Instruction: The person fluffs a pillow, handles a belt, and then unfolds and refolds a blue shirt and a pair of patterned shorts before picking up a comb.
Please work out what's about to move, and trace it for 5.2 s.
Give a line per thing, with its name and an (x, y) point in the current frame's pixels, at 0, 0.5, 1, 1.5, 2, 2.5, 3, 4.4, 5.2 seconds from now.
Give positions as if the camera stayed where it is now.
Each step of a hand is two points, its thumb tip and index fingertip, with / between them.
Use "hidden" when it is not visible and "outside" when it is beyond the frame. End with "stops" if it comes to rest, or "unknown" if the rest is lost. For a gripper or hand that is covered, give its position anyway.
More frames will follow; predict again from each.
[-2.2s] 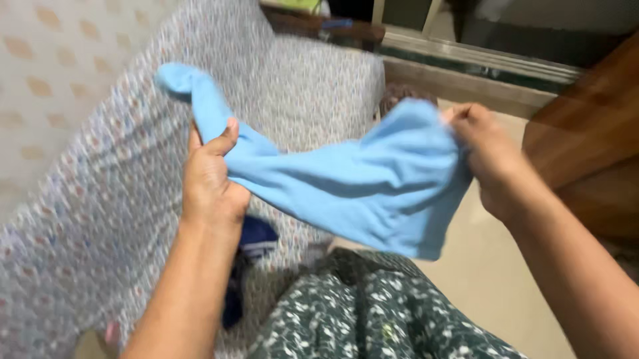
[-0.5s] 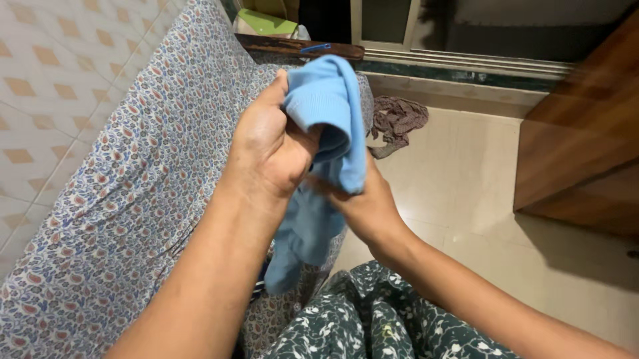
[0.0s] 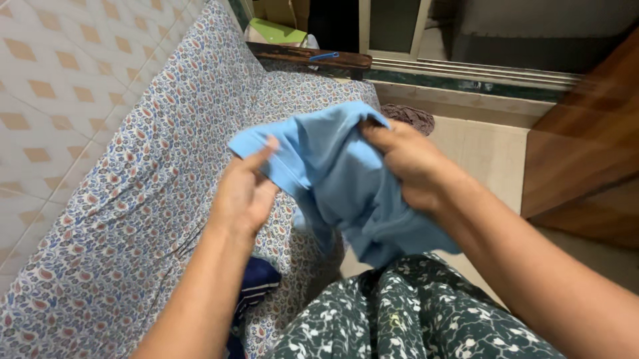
light blue polo shirt: (344, 179) (348, 168) (237, 155) (295, 136) (372, 195) (357, 126) (317, 186) (407, 150) (413, 81)
left hand: (271, 140)/(272, 131) (204, 125)/(205, 109) (84, 98)/(91, 82) (266, 78)/(264, 29) (356, 184)/(309, 159) (320, 188)/(324, 173) (308, 109)/(303, 114) (379, 130)/(385, 126) (352, 37)/(362, 32)
right hand: (361, 126)/(345, 132) (435, 150)/(431, 140) (440, 109)/(439, 114) (299, 145)/(291, 135) (337, 86)/(320, 98) (409, 11)/(395, 19) (305, 174)/(302, 117) (456, 64)/(465, 15) (447, 8)/(440, 9)

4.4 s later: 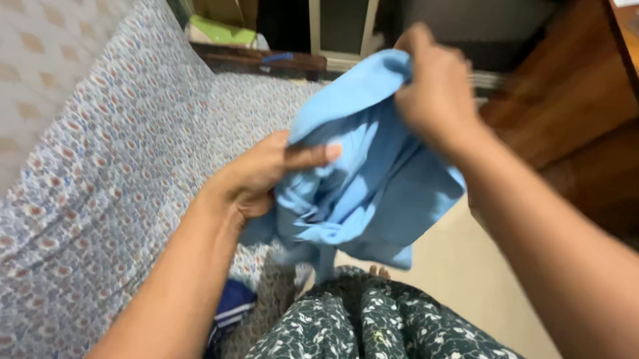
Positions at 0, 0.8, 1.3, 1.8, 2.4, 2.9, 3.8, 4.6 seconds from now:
light blue polo shirt: (359, 170) (359, 104) (338, 127) (344, 134) (370, 88) (355, 87) (388, 110) (377, 108)
left hand: (329, 155)/(337, 148) (296, 66)/(307, 60) (324, 43)/(330, 49) (327, 116)/(323, 113) (352, 51)/(356, 36) (366, 82)/(361, 51) (319, 118)/(329, 121) (284, 110)/(282, 98)
right hand: (397, 87)/(400, 43) (384, 37)/(378, 37) (350, 114)/(346, 75) (369, 100)/(360, 99) (395, 78)/(378, 31) (368, 74)/(363, 87) (499, 5)/(490, 1) (453, 27)/(453, 5)

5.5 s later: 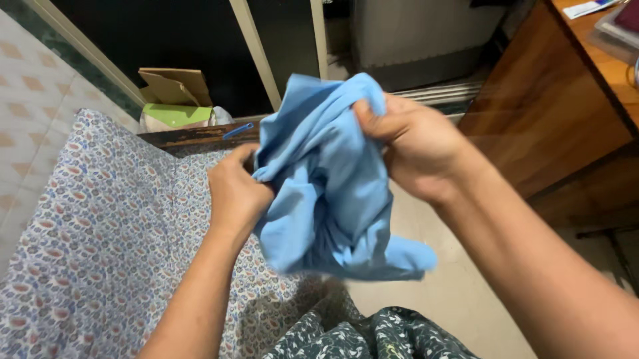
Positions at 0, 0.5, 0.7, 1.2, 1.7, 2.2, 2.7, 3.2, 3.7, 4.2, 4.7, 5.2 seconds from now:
light blue polo shirt: (329, 184) (360, 174) (362, 208) (407, 118) (379, 94) outside outside outside (295, 13) (228, 97) (216, 117) (229, 204)
left hand: (268, 172)/(264, 149) (356, 120)/(377, 126) (416, 154)/(423, 140) (346, 88)/(354, 88) (354, 60)/(350, 43) outside outside outside (267, 6)/outside (172, 47)/(177, 51) (224, 181)/(223, 182) (128, 162)/(155, 140)
right hand: (354, 106)/(337, 106) (390, 161)/(402, 83) (412, 147)/(419, 123) (458, 76)/(437, 57) (458, 13)/outside outside outside outside outside (202, 40)/(198, 57) outside (240, 204)/(208, 177)

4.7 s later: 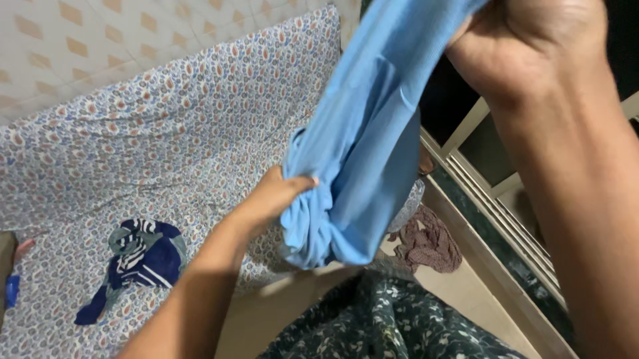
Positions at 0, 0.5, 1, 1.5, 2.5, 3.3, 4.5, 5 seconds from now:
light blue polo shirt: (364, 140) (292, 207) (302, 193) (361, 175) (298, 181) (282, 115) (420, 180) (366, 180)
left hand: (314, 179)/(314, 175) (264, 108)/(300, 113) (271, 189)/(260, 169) (331, 137)/(330, 132) (290, 63)/(284, 99) (189, 149)/(169, 92) (382, 115)/(376, 90) (362, 100)/(368, 105)
right hand: outside (302, 209)/(309, 163) (353, 120)/(348, 124) (361, 49)/(344, 50) (301, 111)/(299, 115) (383, 78)/(391, 57) (485, 144)/(468, 126) (413, 213)/(423, 167)

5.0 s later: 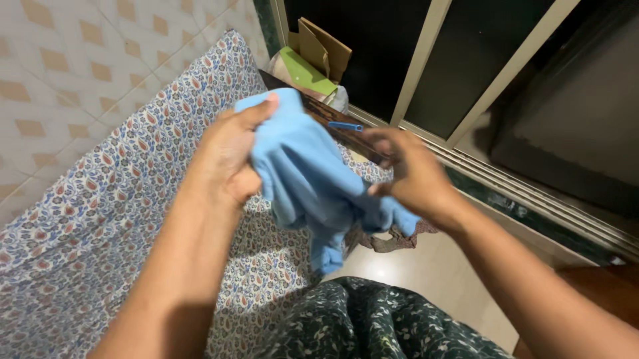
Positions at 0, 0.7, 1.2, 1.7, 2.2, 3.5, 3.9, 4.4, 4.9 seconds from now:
light blue polo shirt: (312, 175) (364, 205) (364, 139) (356, 124) (292, 169) (339, 171) (345, 167) (365, 142) (338, 175)
left hand: (276, 97)/(286, 99) (260, 162)/(241, 143) (312, 144)/(311, 148) (326, 30)/(376, 46) (68, 59)/(121, 42) (331, 84)/(356, 88) (298, 190)/(292, 107) (269, 149)/(279, 126) (269, 146)/(277, 122)
right hand: (370, 188)/(364, 141) (370, 142)/(361, 149) (462, 60)/(419, 66) (330, 194)/(379, 142) (394, 156)/(386, 155) (373, 241)/(343, 189) (394, 144)/(383, 133) (463, 116)/(443, 73) (389, 161)/(377, 147)

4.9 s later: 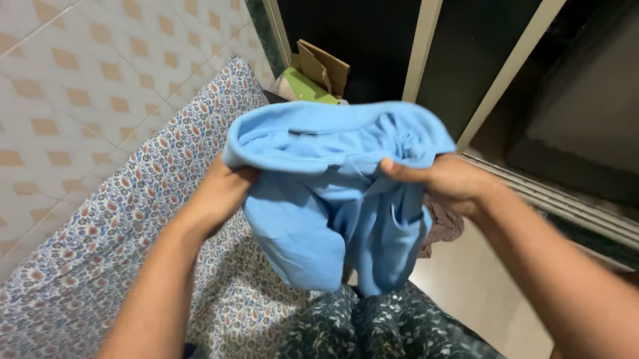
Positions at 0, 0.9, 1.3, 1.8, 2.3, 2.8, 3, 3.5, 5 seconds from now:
light blue polo shirt: (334, 184) (351, 167) (362, 192) (349, 194) (365, 194) (356, 175) (340, 165) (351, 170) (419, 178)
left hand: (266, 160)/(273, 137) (238, 163)/(255, 136) (253, 185)/(270, 166) (262, 186)/(267, 178) (323, 174)/(325, 168) (358, 148)/(348, 137) (341, 144)/(339, 134) (320, 164)/(316, 157) (286, 208)/(302, 196)
right hand: (383, 168)/(373, 155) (417, 142)/(407, 136) (424, 180)/(408, 165) (419, 191)/(403, 176) (387, 135)/(392, 139) (368, 146)/(369, 129) (347, 201)/(336, 165) (377, 159)/(366, 133) (483, 147)/(477, 104)

